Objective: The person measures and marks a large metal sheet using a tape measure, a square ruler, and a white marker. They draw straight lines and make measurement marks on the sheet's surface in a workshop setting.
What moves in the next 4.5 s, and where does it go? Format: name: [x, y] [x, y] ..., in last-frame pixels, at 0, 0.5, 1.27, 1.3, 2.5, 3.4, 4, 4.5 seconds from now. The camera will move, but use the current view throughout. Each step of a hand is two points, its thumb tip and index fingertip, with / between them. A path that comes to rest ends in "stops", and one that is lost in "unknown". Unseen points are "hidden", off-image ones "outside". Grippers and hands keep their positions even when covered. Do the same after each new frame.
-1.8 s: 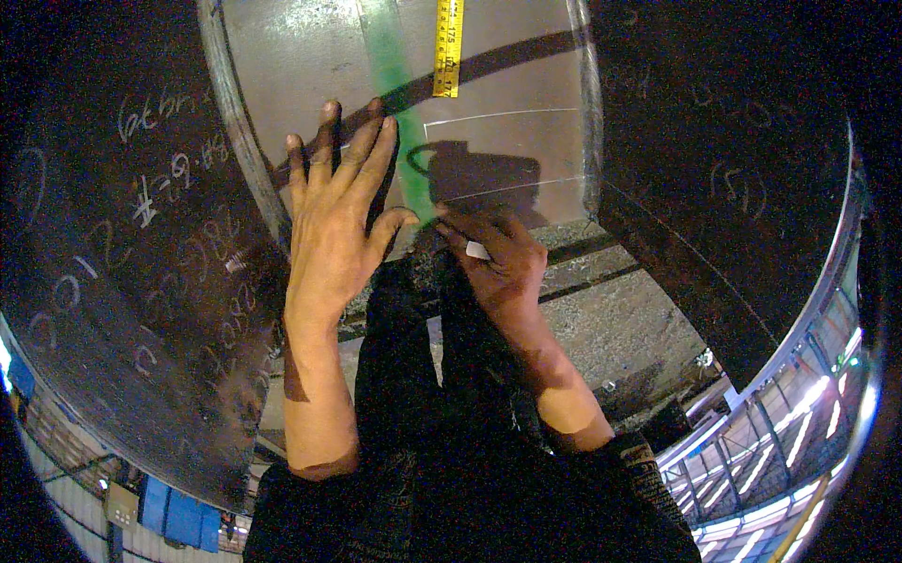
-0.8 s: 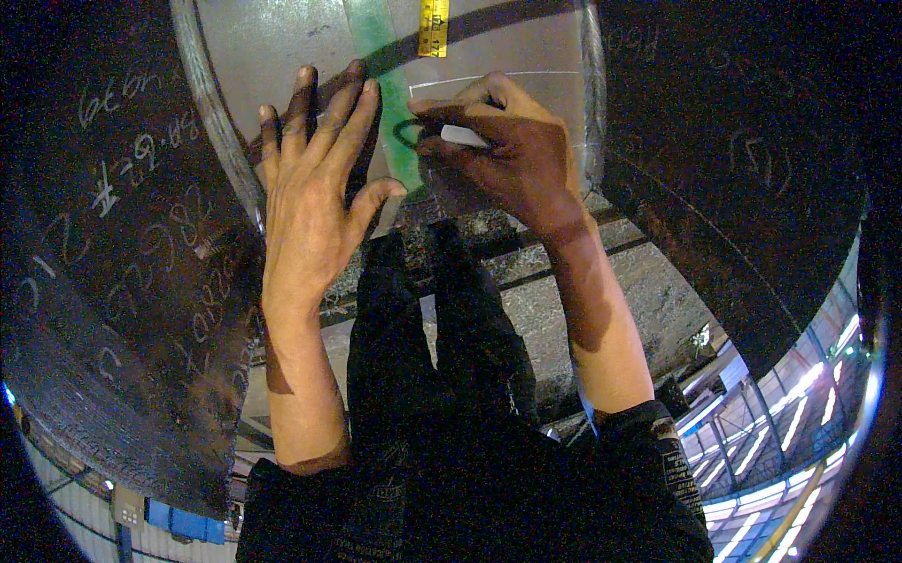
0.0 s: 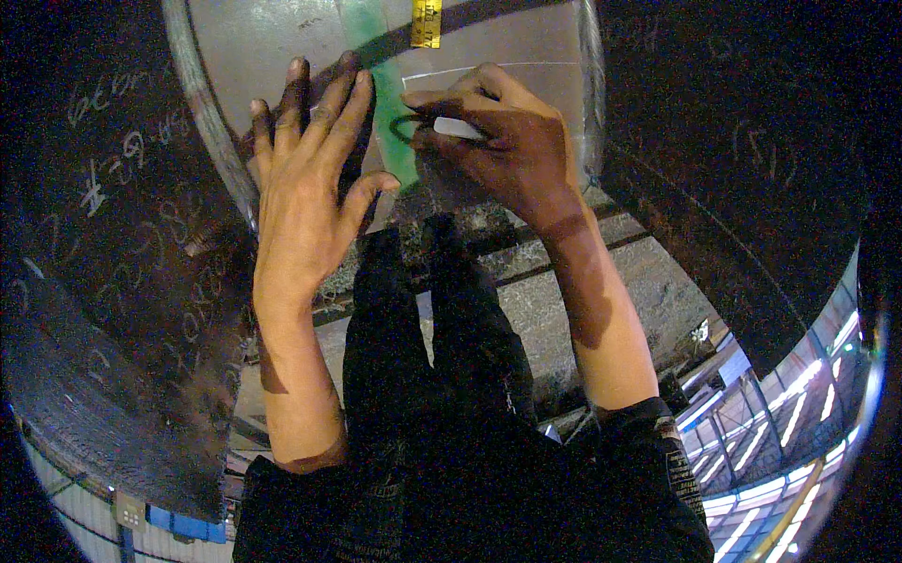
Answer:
green straightedge ruler: [379, 70] [387, 66] [399, 60] [398, 57] [377, 36] [373, 34] [372, 37] [388, 34]
white chalk marker: [458, 128] [468, 126] [469, 143] [469, 140] [466, 151] [434, 158] [492, 234] [520, 239]
right hand: [429, 141]/[420, 100] [440, 136]/[436, 100] [445, 155]/[431, 108] [444, 153]/[431, 106] [484, 181]/[488, 147] [439, 193]/[455, 160] [503, 265]/[523, 236] [534, 266]/[547, 249]

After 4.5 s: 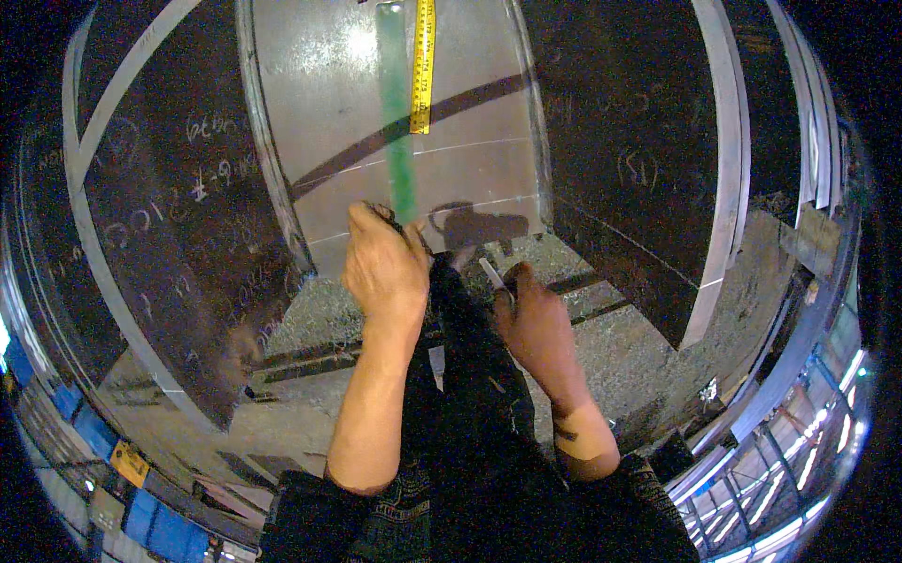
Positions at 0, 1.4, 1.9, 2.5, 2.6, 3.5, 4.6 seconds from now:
green straightedge ruler: [396, 124] [263, 41] stops
yellow measuring tape strip: [424, 61] [399, 150] [407, 149] [406, 150] [406, 150] [399, 128] [383, 124]
white chalk marker: [492, 273] [475, 127] [464, 119] [464, 117] [465, 117] [476, 145] [477, 201]
left hand: [407, 224]/[374, 214] [341, 181]/[325, 153] [341, 168]/[332, 160] [337, 165]/[330, 157] [337, 165]/[331, 157] [303, 160]/[300, 147] [285, 157]/[282, 147]
right hand: [503, 294]/[514, 281] [481, 140]/[479, 113] [475, 134]/[473, 104] [467, 133]/[472, 106] [466, 132]/[472, 105] [483, 170]/[494, 164] [478, 218]/[497, 214]

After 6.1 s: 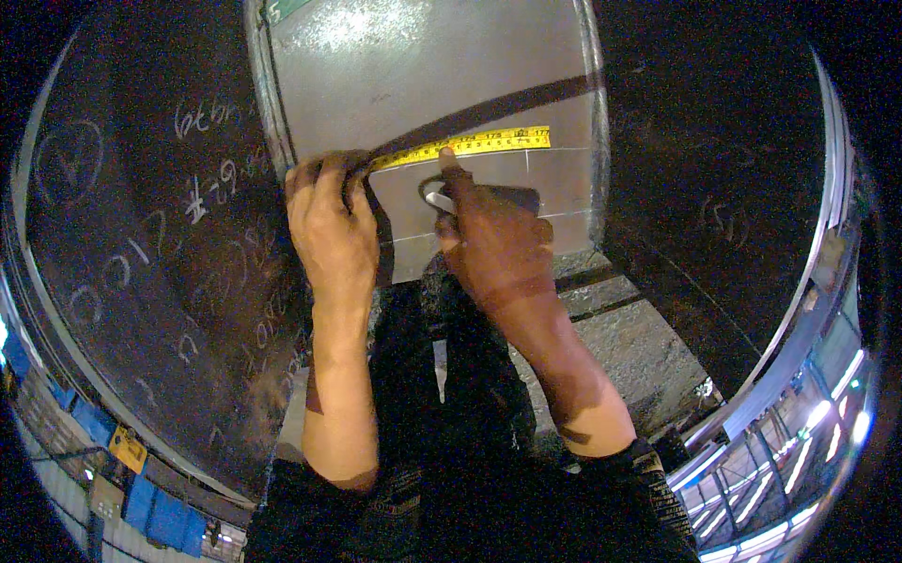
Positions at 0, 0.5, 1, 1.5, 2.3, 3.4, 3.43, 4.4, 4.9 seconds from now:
yellow measuring tape strip: [454, 145] [460, 141] [505, 82] [477, 130] [508, 165] [451, 148] [449, 148] [437, 149] [434, 164]
white chalk marker: [441, 203] [454, 195] [438, 116] [405, 168] [535, 239] [545, 126] [544, 125] [538, 125] [536, 139]
left hand: [353, 179]/[347, 157] [350, 176]/[342, 153] [386, 115]/[383, 90] [368, 162]/[355, 135] [401, 189]/[399, 175] [337, 176]/[340, 163] [337, 176]/[340, 163] [322, 177]/[324, 165] [320, 196]/[321, 178]
right hand: [449, 224]/[449, 164] [454, 213]/[461, 157] [442, 142]/[458, 136] [412, 188]/[429, 177] [549, 262]/[556, 238] [543, 141]/[549, 115] [544, 141]/[550, 115] [541, 142]/[543, 115] [533, 164]/[547, 145]

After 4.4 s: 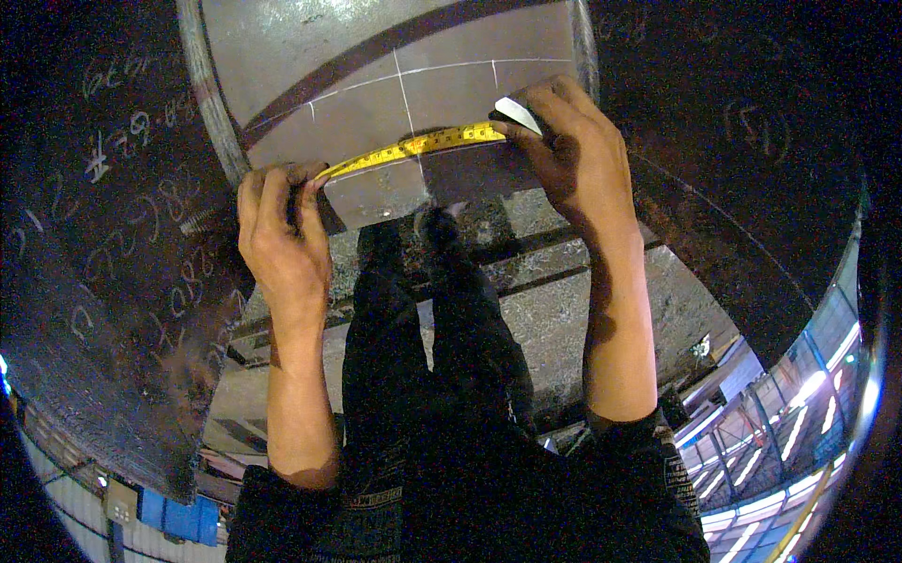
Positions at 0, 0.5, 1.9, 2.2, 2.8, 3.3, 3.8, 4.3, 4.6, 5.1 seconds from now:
yellow measuring tape strip: [416, 145] [414, 157] [416, 172] [458, 161] [482, 120] [477, 101] [477, 102] [485, 259] [477, 303] [480, 125]
white chalk marker: [517, 114] [514, 130] [542, 269] [446, 224] [411, 165] [403, 148] [480, 253] [514, 277] [529, 288] [514, 129]
left hand: [306, 181]/[307, 169] [306, 197]/[306, 180] [309, 212]/[305, 203] [344, 203]/[342, 186] [370, 165]/[366, 140] [365, 145]/[361, 122] [367, 140]/[360, 127] [404, 290]/[403, 282] [409, 310]/[408, 302] [405, 350]/[371, 305]
right hand: [520, 131]/[521, 104] [511, 156]/[525, 135] [545, 295]/[555, 285] [457, 248]/[470, 237] [417, 190]/[436, 183] [408, 172]/[427, 169] [486, 268]/[498, 261] [527, 322]/[530, 303] [536, 307]/[539, 272] [489, 143]/[498, 124]

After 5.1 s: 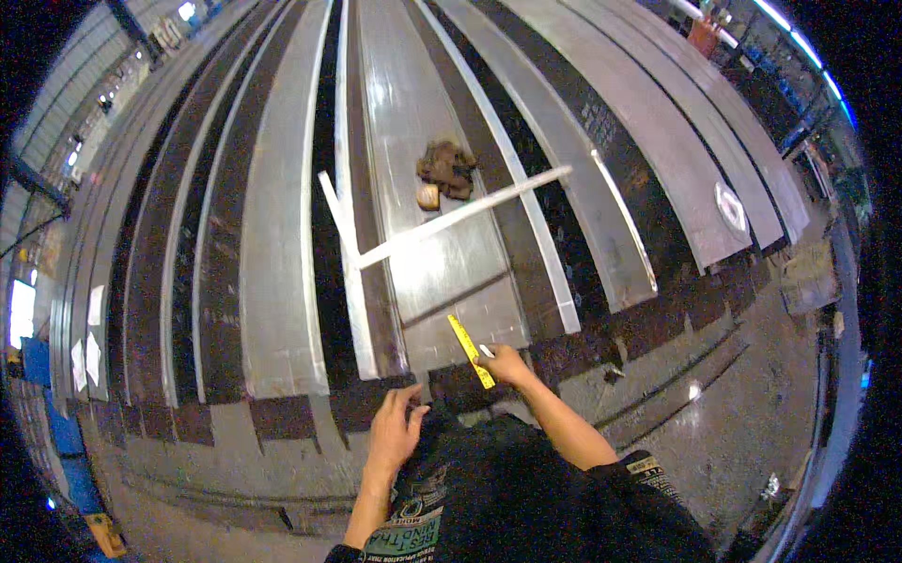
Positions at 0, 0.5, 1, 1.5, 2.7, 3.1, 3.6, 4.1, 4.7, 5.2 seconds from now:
green straightedge ruler: [379, 270] [379, 270] [436, 218] [445, 281] [486, 372] [489, 341] [488, 342] [479, 340] [487, 330] [485, 332]
yellow measuring tape strip: [471, 352] [430, 242] [433, 243] [460, 277] [471, 372] [477, 368] [480, 360] [447, 293] [414, 283] [414, 283]
white chalk marker: [486, 352] hidden hidden hidden [512, 417] [507, 389] stops
left hand: [425, 405]/[416, 384] [354, 404]/[347, 385] [326, 437]/[326, 425] [391, 406]/[394, 393] [471, 354]/[461, 343] [482, 337]/[479, 305] [478, 348]/[469, 337] [445, 300]/[435, 294] [479, 336]/[475, 297] [479, 340]/[475, 299]
right hand: [473, 358]/[481, 352] [433, 260]/[442, 259] [407, 244]/[405, 239] [416, 304]/[408, 290] [499, 417]/[495, 418] [492, 390]/[490, 393] [497, 388]/[497, 390] [490, 384]/[489, 390] [497, 380]/[495, 385] [497, 388]/[495, 391]

